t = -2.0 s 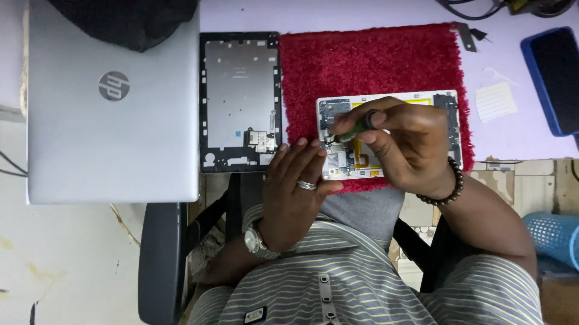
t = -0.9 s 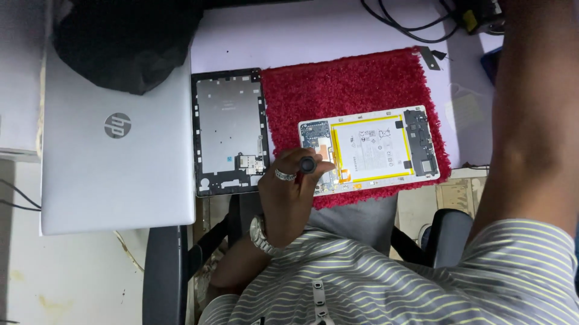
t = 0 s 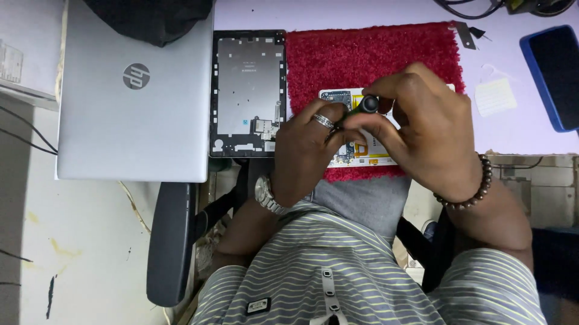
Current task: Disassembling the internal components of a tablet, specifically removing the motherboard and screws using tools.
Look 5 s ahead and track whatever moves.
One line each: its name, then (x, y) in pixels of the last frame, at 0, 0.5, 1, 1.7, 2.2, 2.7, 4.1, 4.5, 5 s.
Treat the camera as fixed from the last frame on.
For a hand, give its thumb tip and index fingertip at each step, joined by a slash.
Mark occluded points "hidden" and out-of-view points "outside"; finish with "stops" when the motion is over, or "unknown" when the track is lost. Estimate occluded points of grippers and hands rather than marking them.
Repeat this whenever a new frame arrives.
green-handled precision screwdriver: (360, 107) (345, 100) (348, 101) (349, 130) (349, 140) (346, 135) (341, 120) (345, 116) (349, 122)
left hand: (356, 130)/(345, 113) (338, 126)/(331, 103) (307, 144)/(303, 126) (310, 194)/(314, 195) (317, 204)/(321, 204) (319, 202)/(320, 203) (332, 179)/(333, 176) (331, 174)/(332, 178) (333, 179)/(331, 179)
right hand: (346, 127)/(373, 89) (331, 124)/(365, 89) (337, 112)/(365, 90) (343, 136)/(365, 133) (341, 144)/(362, 145) (339, 141)/(362, 137) (345, 124)/(360, 116) (360, 121)/(370, 113) (343, 138)/(372, 112)

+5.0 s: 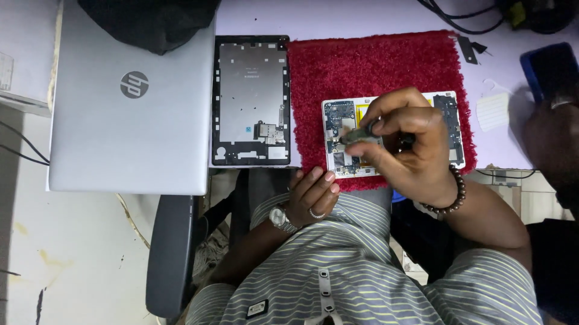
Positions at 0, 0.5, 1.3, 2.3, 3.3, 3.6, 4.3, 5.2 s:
green-handled precision screwdriver: (359, 135) (363, 122) (405, 127) (384, 100) (389, 98) (375, 127) (368, 116) (347, 120)
slim black screwdriver: (406, 140) (420, 134) (480, 146) (430, 125) (443, 117) (428, 122) (420, 125) (401, 138)
left hand: (336, 189)/(335, 190) (325, 165)/(324, 167) (308, 141)/(301, 137) (348, 185)/(345, 175) (348, 184)/(348, 178) (349, 185)/(346, 178) (350, 183)/(346, 179) (350, 190)/(349, 175)
right hand: (353, 151)/(383, 126) (373, 123)/(391, 112) (423, 126)/(472, 115) (374, 110)/(411, 99) (375, 108)/(408, 88) (375, 122)/(397, 95) (371, 117)/(388, 100) (363, 122)/(344, 113)

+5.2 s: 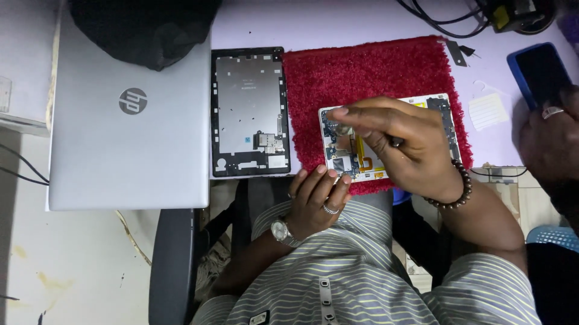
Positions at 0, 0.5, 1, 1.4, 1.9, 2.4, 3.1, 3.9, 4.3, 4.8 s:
green-handled precision screwdriver: (343, 127) (348, 110) (356, 120) (350, 118) (360, 110) (366, 108) (362, 112) stops
slim black screwdriver: (396, 142) (395, 132) (402, 126) (393, 124) (411, 120) (419, 117) (412, 120) (413, 121) (406, 121) (411, 121)
left hand: (350, 195)/(348, 180) (347, 193)/(346, 181) (347, 193)/(346, 181) (347, 193)/(346, 180) (348, 198)/(344, 180) (319, 153)/(318, 143) (319, 151)/(317, 140) (321, 149)/(320, 140) (325, 149)/(323, 138) (325, 149)/(325, 140)
right hand: (359, 128)/(340, 120) (350, 141)/(349, 116) (347, 131)/(380, 106) (342, 137)/(365, 108) (369, 106)/(382, 93) (383, 107)/(395, 93) (376, 110)/(386, 96) (377, 112)/(385, 98) (375, 112)/(380, 99) (378, 112)/(386, 97)

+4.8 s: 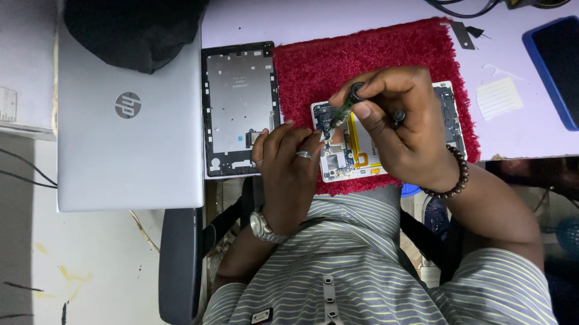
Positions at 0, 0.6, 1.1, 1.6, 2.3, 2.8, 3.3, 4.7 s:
green-handled precision screwdriver: (343, 109) (342, 109) (344, 110) (351, 107) (373, 92) (366, 92) (412, 95) (375, 102)
slim black screwdriver: (396, 117) (393, 121) (394, 109) (404, 105) (427, 94) (419, 91) (456, 63) (416, 94)
left hand: (321, 145)/(319, 136) (322, 144)/(322, 138) (318, 142)/(321, 135) (319, 141)/(322, 133) (269, 125)/(268, 125) (255, 126)/(254, 131) (256, 130)/(255, 137) (369, 196)/(358, 175)
right hand: (362, 109)/(369, 92) (359, 112)/(365, 99) (349, 115)/(359, 95) (345, 112)/(369, 95) (366, 85)/(398, 75) (359, 86)/(391, 76) (407, 58)/(430, 42) (380, 88)/(400, 76)

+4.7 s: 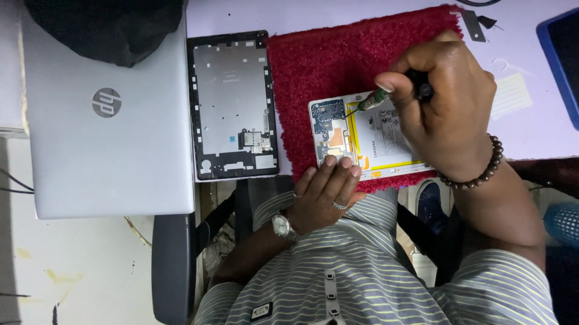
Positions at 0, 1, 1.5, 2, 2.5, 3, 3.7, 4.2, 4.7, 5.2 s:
green-handled precision screwdriver: (377, 97) (385, 88) (383, 89) (365, 92) (364, 96) (372, 90) (371, 84) (375, 75) (370, 92) (349, 71)
slim black screwdriver: (423, 90) (406, 94) (402, 94) (396, 110) (402, 96) (404, 92) (404, 82) (405, 73) (426, 79) (390, 66)
left hand: (366, 192)/(356, 172) (363, 190)/(355, 171) (362, 192)/(355, 172) (364, 190)/(357, 170) (361, 189)/(356, 170) (363, 198)/(344, 199) (367, 216)/(346, 195) (364, 217)/(342, 195) (319, 137)/(304, 122) (269, 130)/(260, 104)
right hand: (384, 83)/(405, 68) (378, 86)/(399, 58) (378, 92)/(394, 66) (367, 104)/(340, 70) (354, 97)/(363, 83) (362, 96)/(356, 79) (367, 88)/(354, 65) (369, 71)/(367, 56) (380, 85)/(382, 60) (354, 61)/(358, 42)

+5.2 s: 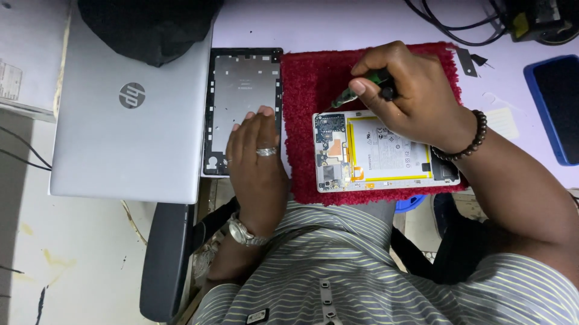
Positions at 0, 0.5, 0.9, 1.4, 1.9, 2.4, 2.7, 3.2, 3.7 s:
green-handled precision screwdriver: (351, 93) (351, 96) (351, 95) (350, 97) (335, 98) (344, 96) (343, 97) (347, 96) (348, 93)
slim black screwdriver: (387, 92) (383, 95) (383, 96) (384, 97) (356, 104) (366, 101) (368, 103) (369, 102) (372, 96)
left hand: (275, 140)/(270, 114) (354, 195)/(334, 170) (351, 190)/(335, 172) (350, 189)/(335, 173) (349, 190)/(335, 174) (346, 190)/(334, 175) stops
right hand: (356, 84)/(361, 69) (355, 87)/(359, 70) (352, 89)/(358, 74) (355, 90)/(360, 72) (338, 100)/(324, 83) (336, 97)/(331, 86) (338, 100)/(334, 88) (339, 96)/(336, 92) (343, 92)/(341, 76)

